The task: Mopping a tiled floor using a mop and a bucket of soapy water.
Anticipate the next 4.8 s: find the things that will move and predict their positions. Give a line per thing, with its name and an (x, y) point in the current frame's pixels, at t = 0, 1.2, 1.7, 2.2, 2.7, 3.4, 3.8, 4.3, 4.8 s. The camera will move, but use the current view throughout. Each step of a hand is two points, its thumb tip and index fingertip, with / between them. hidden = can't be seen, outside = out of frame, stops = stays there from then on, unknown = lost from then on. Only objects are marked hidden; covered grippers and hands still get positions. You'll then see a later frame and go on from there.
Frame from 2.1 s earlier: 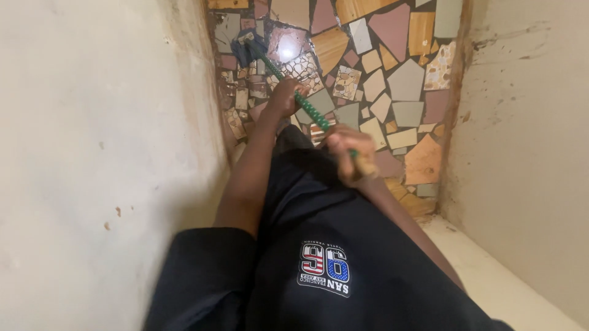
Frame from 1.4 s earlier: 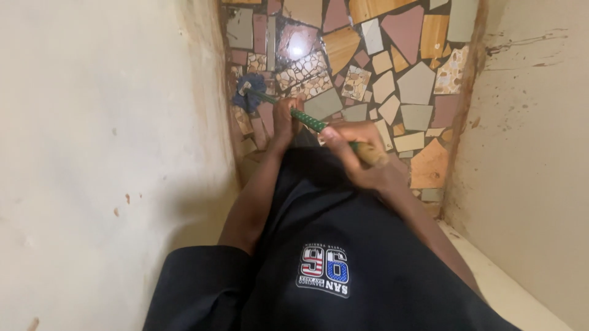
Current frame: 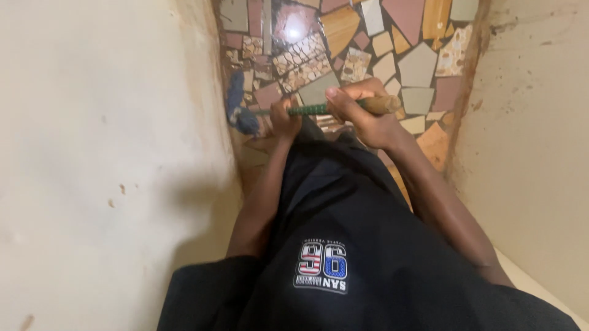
blue string mop with green handle: (293, 111) (349, 131) (421, 138) (456, 138) (355, 146) (416, 85) (426, 105) (403, 144) (508, 152)
left hand: (297, 97)/(292, 116) (344, 123)/(336, 129) (404, 117)/(394, 123) (430, 132)/(427, 131) (349, 137)/(337, 144) (414, 88)/(396, 86) (404, 107)/(399, 113) (382, 129)/(375, 134) (481, 134)/(462, 135)
right hand: (333, 95)/(349, 123) (414, 142)/(412, 159) (463, 198)/(475, 213) (583, 166)/(561, 191) (431, 141)/(421, 160) (431, 123)/(428, 137) (547, 109)/(533, 139) (479, 156)/(478, 177) (572, 195)/(558, 205)

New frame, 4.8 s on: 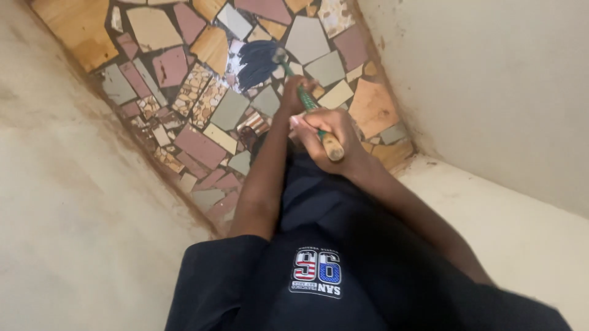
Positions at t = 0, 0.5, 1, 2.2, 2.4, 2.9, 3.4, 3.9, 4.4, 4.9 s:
blue string mop with green handle: (303, 94) (331, 93) (321, 69) (434, 2) (433, 17) outside (484, 8) (384, 61) (445, 28) (501, 54)
left hand: (317, 81)/(303, 91) (329, 101)/(326, 96) (315, 78)/(308, 85) (411, 29)/(403, 26) (416, 37)/(405, 35) (445, 8)/(437, 9) (447, 42)/(446, 41) (372, 75)/(365, 78) (422, 35)/(413, 36) (473, 60)/(463, 67)
right hand: (294, 121)/(302, 136) (417, 58)/(413, 84) (381, 25)/(380, 38) outside outside outside outside (487, 5)/(484, 40) (539, 15)/(531, 42) outside

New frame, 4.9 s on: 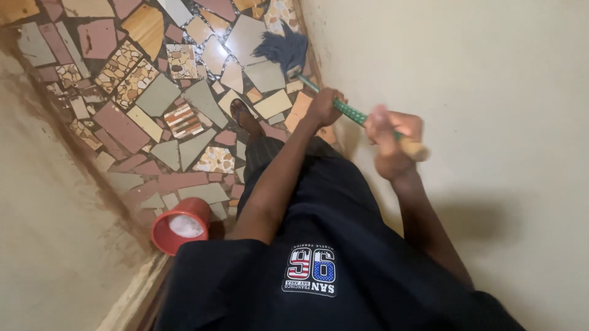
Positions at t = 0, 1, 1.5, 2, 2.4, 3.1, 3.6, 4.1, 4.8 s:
blue string mop with green handle: (336, 103) (317, 124) (317, 121) (266, 138) (193, 150) (274, 134) (328, 121) (295, 147) (141, 190)
left hand: (347, 101)/(338, 106) (322, 110)/(313, 112) (333, 113)/(326, 113) (284, 139)/(283, 135) (213, 145)/(210, 142) (288, 109)/(287, 107) (345, 104)/(339, 107) (304, 140)/(302, 139) (174, 169)/(168, 167)
right hand: (379, 109)/(379, 143) (362, 147)/(365, 168) (317, 150)/(320, 170) (317, 144)/(315, 176) (229, 134)/(227, 150) (281, 175)/(301, 190) (336, 156)/(342, 175) (370, 164)/(364, 188) (131, 205)/(154, 217)

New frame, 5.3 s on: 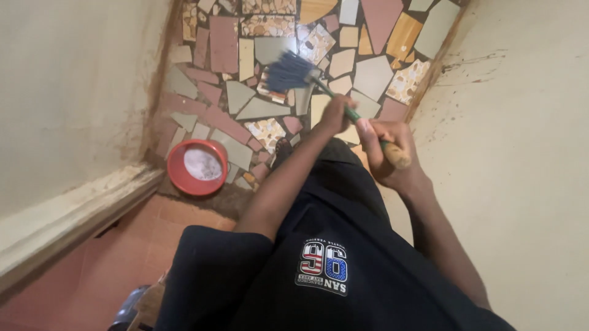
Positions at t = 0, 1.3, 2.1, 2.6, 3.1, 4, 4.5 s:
blue string mop with green handle: (348, 110) (243, 56) (296, 43) (241, 39) outside outside outside
left hand: (354, 108)/(351, 107) (256, 77)/(256, 70) (316, 68)/(312, 71) (254, 62)/(258, 55) outside outside outside
right hand: (363, 122)/(368, 150) (281, 49)/(274, 77) (319, 33)/(301, 64) (292, 5)/(283, 27) outside outside outside

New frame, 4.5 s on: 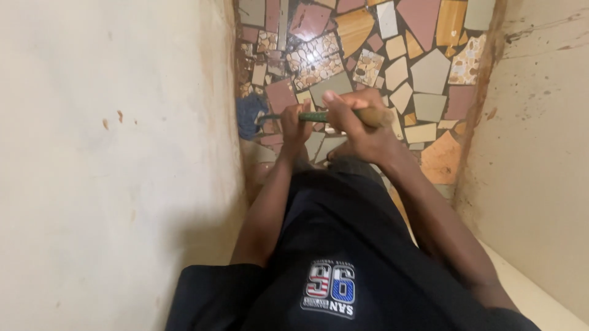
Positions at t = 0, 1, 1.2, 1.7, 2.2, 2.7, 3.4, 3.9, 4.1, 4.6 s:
blue string mop with green handle: (304, 117) (356, 132) (342, 155) (398, 200) (466, 211) (389, 201) (316, 185) (320, 178) (327, 203) (378, 189)
left hand: (309, 111)/(308, 103) (357, 131)/(359, 128) (337, 153)/(341, 150) (380, 170)/(376, 169) (451, 189)/(445, 189) (370, 191)/(367, 187) (309, 153)/(303, 161) (321, 158)/(318, 160) (329, 177)/(324, 183) (372, 150)/(371, 163)
right hand: (328, 97)/(342, 131) (453, 131)/(449, 162) (414, 143)/(410, 166) (464, 245)/(460, 259) (544, 268)/(529, 278) (479, 233)/(467, 247) (347, 245)/(355, 254) (371, 181)/(378, 203) (372, 200)/(384, 219) (432, 236)/(440, 257)

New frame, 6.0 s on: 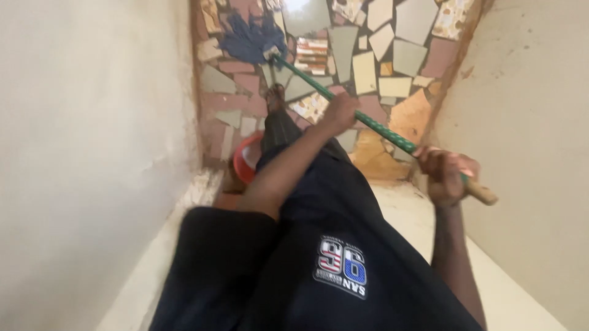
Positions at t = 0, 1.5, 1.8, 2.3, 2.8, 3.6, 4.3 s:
blue string mop with green handle: (356, 114) (382, 114) (353, 111) (320, 113) (424, 118) (411, 130) (541, 99)
left hand: (354, 117)/(355, 115) (375, 113)/(371, 111) (345, 112)/(342, 113) (314, 103)/(309, 106) (409, 116)/(404, 111) (386, 124)/(375, 123) (494, 109)/(484, 106)
right hand: (451, 157)/(439, 181) (468, 155)/(437, 176) (456, 138)/(431, 158) (393, 131)/(372, 146) (489, 160)/(466, 177) (497, 157)/(481, 164) outside

